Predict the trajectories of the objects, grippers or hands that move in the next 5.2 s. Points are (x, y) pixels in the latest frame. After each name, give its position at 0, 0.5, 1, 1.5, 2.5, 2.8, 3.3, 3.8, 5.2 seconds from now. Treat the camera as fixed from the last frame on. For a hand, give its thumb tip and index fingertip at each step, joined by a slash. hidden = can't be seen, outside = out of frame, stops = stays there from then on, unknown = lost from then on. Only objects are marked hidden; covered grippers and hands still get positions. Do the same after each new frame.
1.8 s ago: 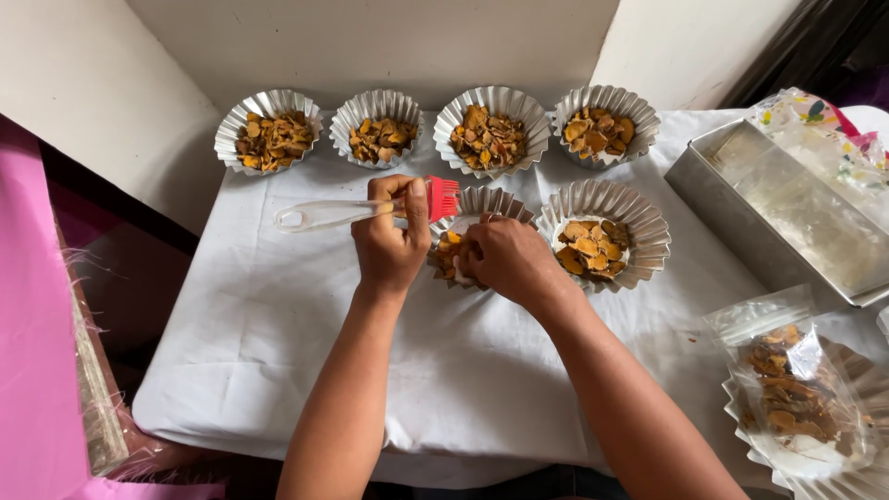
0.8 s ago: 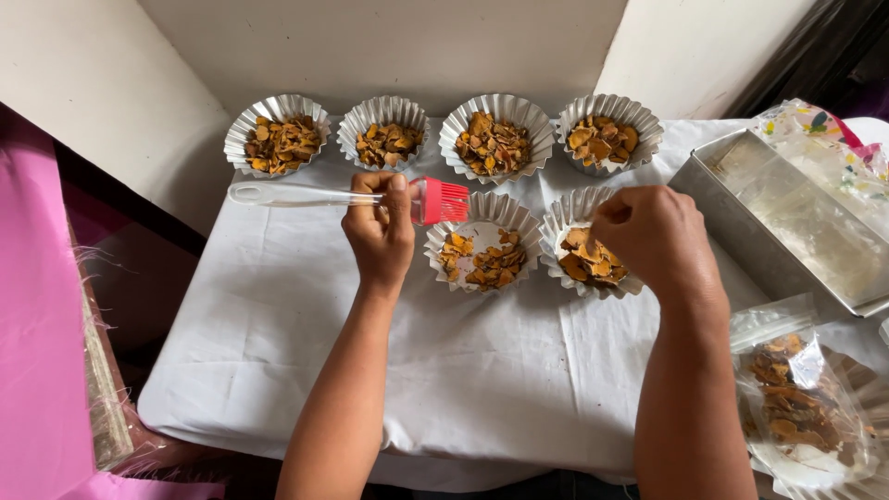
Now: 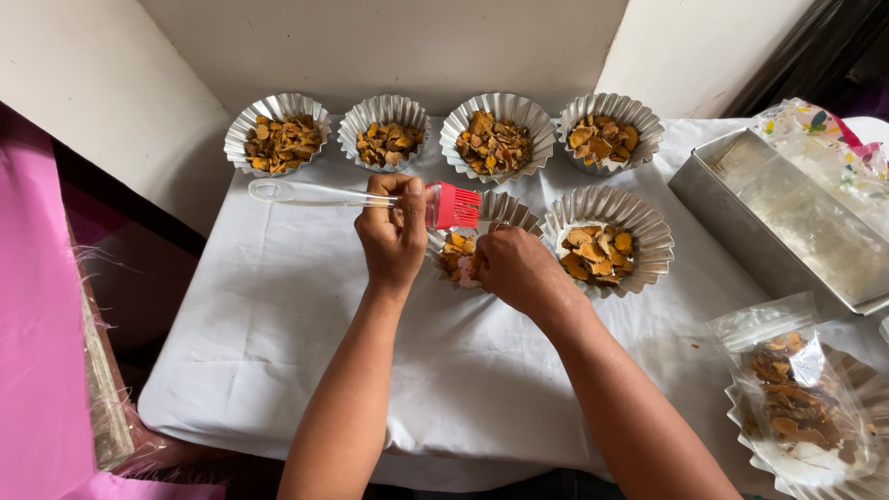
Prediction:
red silicone brush with clear handle: (369, 200) (381, 201) (373, 200) (370, 198) (389, 211) (393, 209) (396, 207) (402, 216) (395, 213)
left hand: (416, 179)/(420, 191) (433, 185)/(434, 195) (421, 184)/(422, 193) (413, 181)/(414, 191) (430, 189)/(428, 191) (433, 188)/(430, 192) (442, 188)/(439, 191) (446, 196)/(444, 201) (444, 186)/(438, 191)
right hand: (482, 265)/(491, 272) (489, 214)/(489, 205) (542, 212)/(543, 197) (489, 259)/(480, 249) (552, 217)/(558, 205) (506, 233)/(508, 218) (505, 267)/(504, 267) (501, 224)/(494, 213) (521, 279)/(519, 284)

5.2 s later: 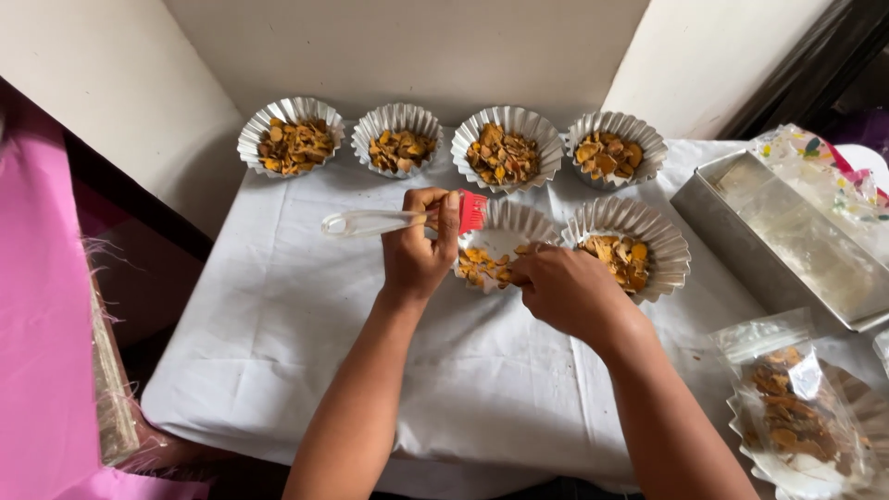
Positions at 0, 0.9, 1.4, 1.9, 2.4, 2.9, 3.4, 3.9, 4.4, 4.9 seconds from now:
red silicone brush with clear handle: (408, 218) (402, 213) (396, 211) (425, 214) (403, 212) (404, 210) (429, 250) (440, 241) (424, 230) (406, 217)
left hand: (457, 195)/(451, 199) (447, 190)/(445, 195) (443, 188)/(445, 196) (475, 203)/(468, 210) (448, 193)/(444, 198) (449, 192)/(446, 199) (481, 229)/(478, 227) (485, 226)/(480, 214) (473, 209)/(467, 207) (454, 200)/(453, 201)
right hand: (527, 289)/(524, 293) (477, 274)/(479, 257) (517, 225)/(515, 214) (555, 226)/(555, 210) (510, 278)/(499, 250) (504, 253)/(498, 250) (528, 236)/(530, 222) (616, 245)/(617, 233) (519, 289)/(512, 274) (516, 251)/(514, 238)

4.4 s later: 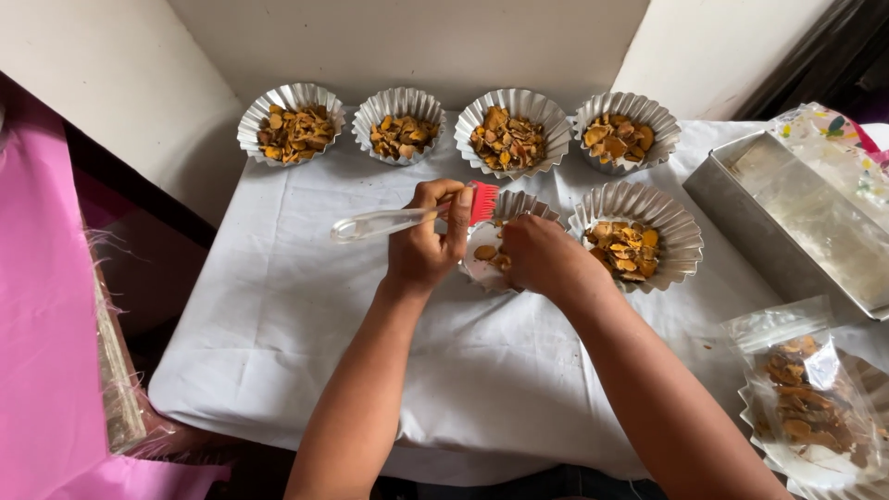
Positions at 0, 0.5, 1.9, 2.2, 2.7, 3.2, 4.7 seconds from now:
red silicone brush with clear handle: (418, 215) (399, 202) (406, 195) (412, 191) (424, 202) (438, 201) (390, 181)
left hand: (468, 193)/(461, 191) (448, 184)/(448, 184) (457, 177)/(450, 180) (462, 175)/(454, 180) (474, 193)/(472, 200) (481, 189)/(477, 198) (435, 168)/(437, 184)
right hand: (519, 274)/(512, 259) (515, 236)/(513, 222) (505, 261)/(502, 245) (499, 253)/(506, 250) (537, 206)/(535, 197) (583, 207)/(583, 194) (492, 248)/(494, 240)

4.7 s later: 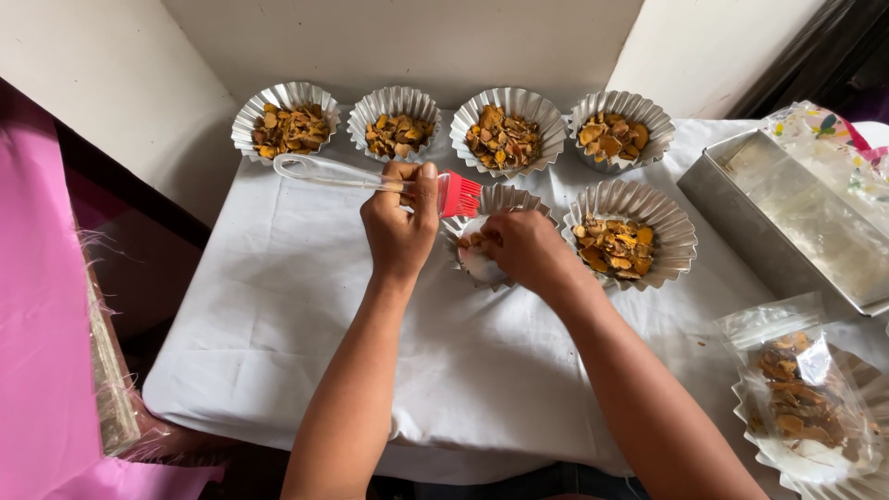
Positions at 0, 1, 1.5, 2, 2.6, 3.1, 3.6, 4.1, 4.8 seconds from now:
red silicone brush with clear handle: (382, 182) (437, 198) (399, 190) (379, 190) (381, 188) (392, 187) (431, 194) (463, 203) (486, 214)
left hand: (428, 169)/(430, 184) (487, 207)/(480, 220) (442, 176)/(444, 185) (418, 167)/(419, 172) (424, 166)/(427, 169) (436, 170)/(442, 179) (490, 201)/(487, 212) (510, 214)/(499, 222) (521, 217)/(505, 225)
right hand: (486, 248)/(487, 240) (586, 211)/(594, 198) (547, 220)/(550, 199) (467, 244)/(482, 249) (480, 222)/(479, 211) (574, 177)/(572, 165) (562, 216)/(567, 199) (549, 219)/(549, 203) (550, 214)/(548, 208)

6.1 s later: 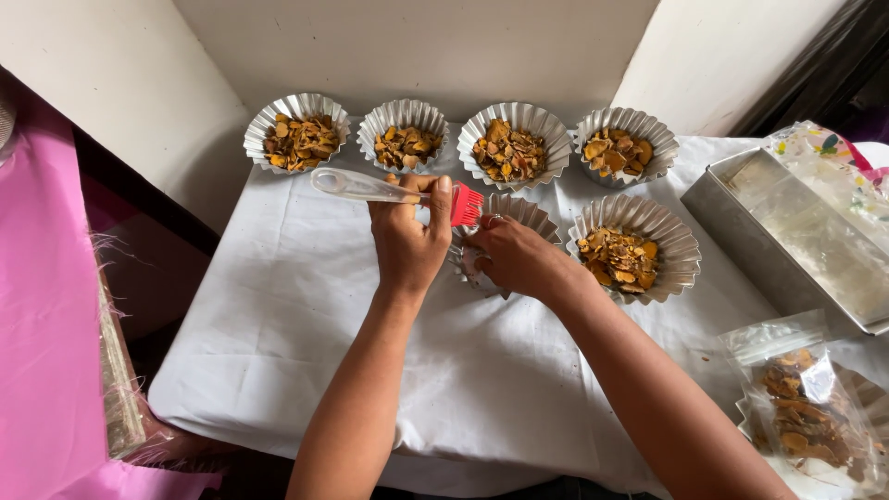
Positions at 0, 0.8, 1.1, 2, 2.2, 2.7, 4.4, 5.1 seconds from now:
red silicone brush with clear handle: (399, 194) (407, 193) (398, 189) (351, 124) (342, 143) (356, 140) stops
left hand: (445, 179)/(444, 189) (449, 178)/(456, 193) (437, 174)/(447, 188) (350, 133)/(344, 124) (337, 145)/(346, 128) (438, 210)/(435, 196) (598, 316)/(603, 281) (603, 306)/(617, 283)
right hand: (475, 267)/(472, 250) (526, 206)/(525, 202) (615, 237)/(609, 211) (536, 265)/(534, 250) (535, 266)/(535, 249) (533, 274)/(533, 258) unknown

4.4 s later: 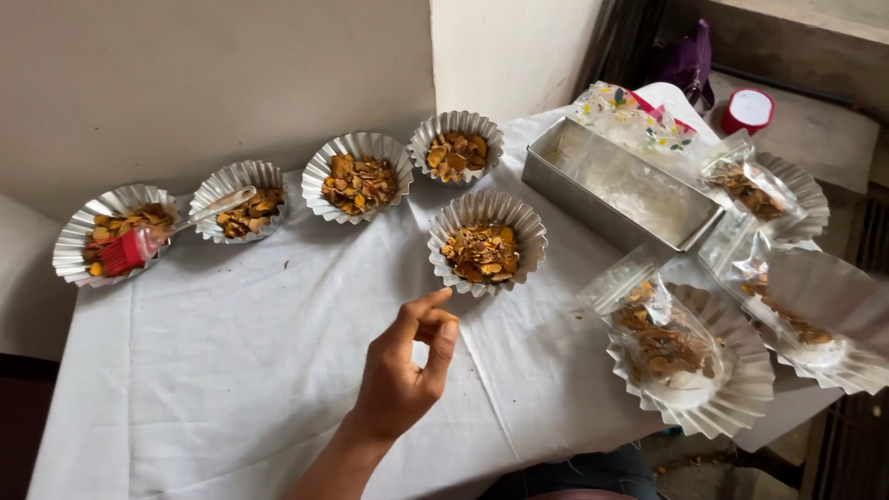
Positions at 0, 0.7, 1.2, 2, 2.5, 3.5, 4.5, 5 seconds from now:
small fluted metal tin: hidden hidden (721, 277) (507, 238) stops
fluted metal tin with dried slices: (486, 243) (487, 245) (433, 271) (369, 275) (379, 274) (364, 273) stops
empty clear plastic bag: hidden hidden hidden hidden hidden (414, 299) (429, 235) (423, 247)
left hand: (451, 330)/(447, 295) (469, 311)/(476, 285) (395, 326)/(402, 337) (368, 330)/(369, 330) (380, 335)/(380, 324) (419, 328)/(413, 297) (347, 245)/(331, 208) (399, 307)/(377, 279)

